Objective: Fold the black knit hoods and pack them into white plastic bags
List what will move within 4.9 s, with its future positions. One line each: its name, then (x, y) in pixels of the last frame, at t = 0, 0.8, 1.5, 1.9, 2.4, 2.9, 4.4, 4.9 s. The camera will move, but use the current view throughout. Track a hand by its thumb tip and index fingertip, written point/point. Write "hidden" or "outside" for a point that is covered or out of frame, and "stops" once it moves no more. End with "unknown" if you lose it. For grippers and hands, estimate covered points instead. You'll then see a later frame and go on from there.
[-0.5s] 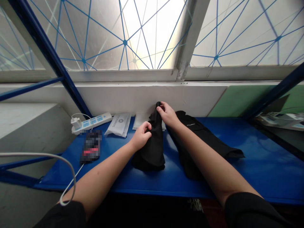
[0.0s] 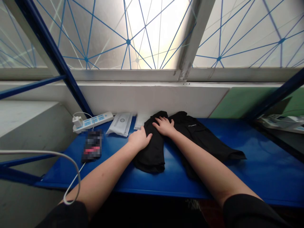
black knit hood: (153, 146) (154, 144) (152, 142) (153, 146) (151, 144) (154, 143) (153, 142) (153, 139)
left hand: (151, 134)/(143, 131) (150, 133)/(146, 133) (149, 124)/(151, 126) (149, 127)/(153, 128) (148, 130)/(151, 123) (148, 127)/(151, 124) (149, 128)/(150, 124) (152, 127)/(152, 124)
right hand: (153, 123)/(155, 118) (159, 120)/(162, 120) (154, 127)/(161, 129) (157, 129)/(162, 132) (157, 128)/(153, 129) (156, 134)/(153, 123) (163, 127)/(157, 119) (156, 129)/(157, 122)

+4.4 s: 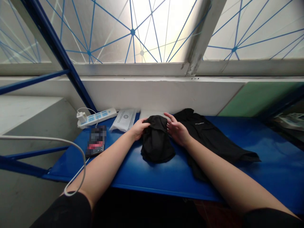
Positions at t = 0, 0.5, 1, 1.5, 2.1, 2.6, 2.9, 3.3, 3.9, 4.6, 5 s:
black knit hood: (157, 139) (158, 137) (159, 137) (168, 123) (168, 127) (167, 134) (166, 138) (165, 143) (167, 144) (168, 143) (169, 146)
left hand: (154, 126)/(154, 121) (157, 124)/(157, 121) (154, 122)/(154, 124) (145, 124)/(148, 125) (145, 126)/(148, 126) (152, 128)/(153, 126) (151, 128)/(154, 126) (149, 125)/(150, 124) (147, 121)/(148, 121) (152, 124)/(154, 125) (156, 127)/(157, 126)
right hand: (168, 124)/(163, 116) (161, 126)/(162, 119) (162, 128)/(161, 122) (174, 117)/(169, 118) (172, 120)/(169, 121) (168, 120)/(162, 122) (165, 127)/(162, 124) (161, 130)/(158, 127) (163, 132)/(160, 126) (162, 128)/(159, 125) (161, 127)/(160, 126)

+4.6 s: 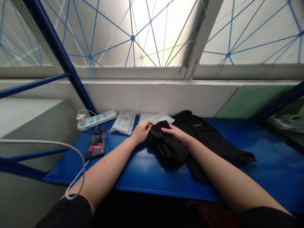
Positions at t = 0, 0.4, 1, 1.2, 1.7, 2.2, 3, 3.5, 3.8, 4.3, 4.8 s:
black knit hood: (168, 144) (168, 147) (167, 142) (167, 141) (167, 145) (164, 143) (166, 134) (161, 138) (162, 140) (162, 134) (161, 138)
white plastic bag: (155, 118) (155, 118) (157, 119) (158, 118) (156, 120) (157, 117) (161, 116) (160, 117) (159, 118) (163, 112) (160, 118)
left hand: (152, 126)/(154, 127) (155, 128)/(157, 128) (154, 129)/(158, 127) (153, 130)/(156, 131) (154, 130)/(154, 133) (156, 131)/(159, 129) (158, 133)/(162, 129) (156, 129)/(160, 127) (157, 131)/(160, 129) (148, 126)/(149, 124) (150, 128)/(154, 127)
right hand: (161, 129)/(159, 127) (161, 128)/(159, 127) (162, 126)/(162, 127) (163, 125)/(163, 125) (161, 131)/(158, 129) (164, 126)/(161, 125) (164, 128)/(165, 125) (163, 130)/(160, 132) (162, 137)/(159, 130) (165, 131)/(163, 125) (162, 134)/(157, 130)

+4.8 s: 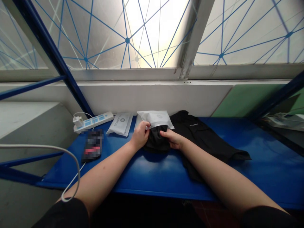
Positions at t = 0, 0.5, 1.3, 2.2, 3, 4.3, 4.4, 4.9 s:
black knit hood: (157, 139) (159, 135) (163, 132) (160, 139) (171, 141) (156, 132) (154, 132) (153, 135)
left hand: (146, 129)/(150, 128) (147, 130)/(148, 129) (154, 131)/(154, 131) (146, 126)/(146, 127) (142, 126)/(143, 125) (152, 134)/(151, 123) (150, 130)/(149, 124) (152, 129)/(151, 124)
right hand: (158, 134)/(153, 131) (157, 130)/(157, 127) (161, 124)/(160, 126) (159, 126)/(154, 129) (171, 139)/(164, 134) (160, 132)/(157, 125) (161, 132)/(157, 125) (159, 134)/(154, 134)

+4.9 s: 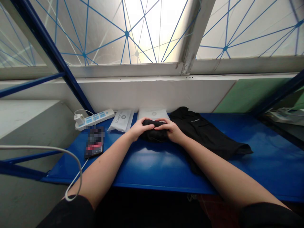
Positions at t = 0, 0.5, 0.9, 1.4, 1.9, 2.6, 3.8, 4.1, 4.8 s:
black knit hood: (155, 132) (155, 132) (157, 132) (151, 134) (154, 138) (159, 145) (161, 115) (157, 149) (157, 143)
left hand: (153, 126)/(152, 120) (147, 123)/(147, 120) (146, 115)/(154, 119) (150, 118)/(154, 117) (143, 128)/(140, 127) (142, 141)/(139, 137) (117, 114)/(117, 109) (128, 170)/(130, 167) (126, 128)/(122, 124)
right hand: (160, 130)/(155, 130) (161, 130)/(162, 127) (162, 120)/(164, 113) (162, 128)/(159, 123) (195, 117)/(190, 118) (191, 133)/(187, 128) (208, 128)/(210, 126) (196, 164)/(188, 158) (184, 134)/(187, 137)

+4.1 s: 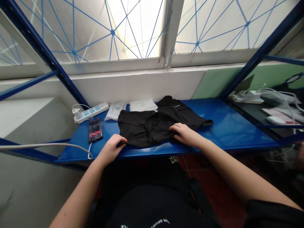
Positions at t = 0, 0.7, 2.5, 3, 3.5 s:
black knit hood: (146, 129) (146, 125) (159, 124) (142, 126) (147, 119)
left hand: (125, 144)/(127, 143) (120, 116)/(117, 113) (153, 128)/(152, 120) (138, 117)/(144, 116) (132, 122)/(133, 112)
right hand: (175, 135)/(169, 132) (166, 116)/(169, 118) (181, 116)/(181, 116) (144, 110)/(149, 106) (132, 126)/(131, 122)

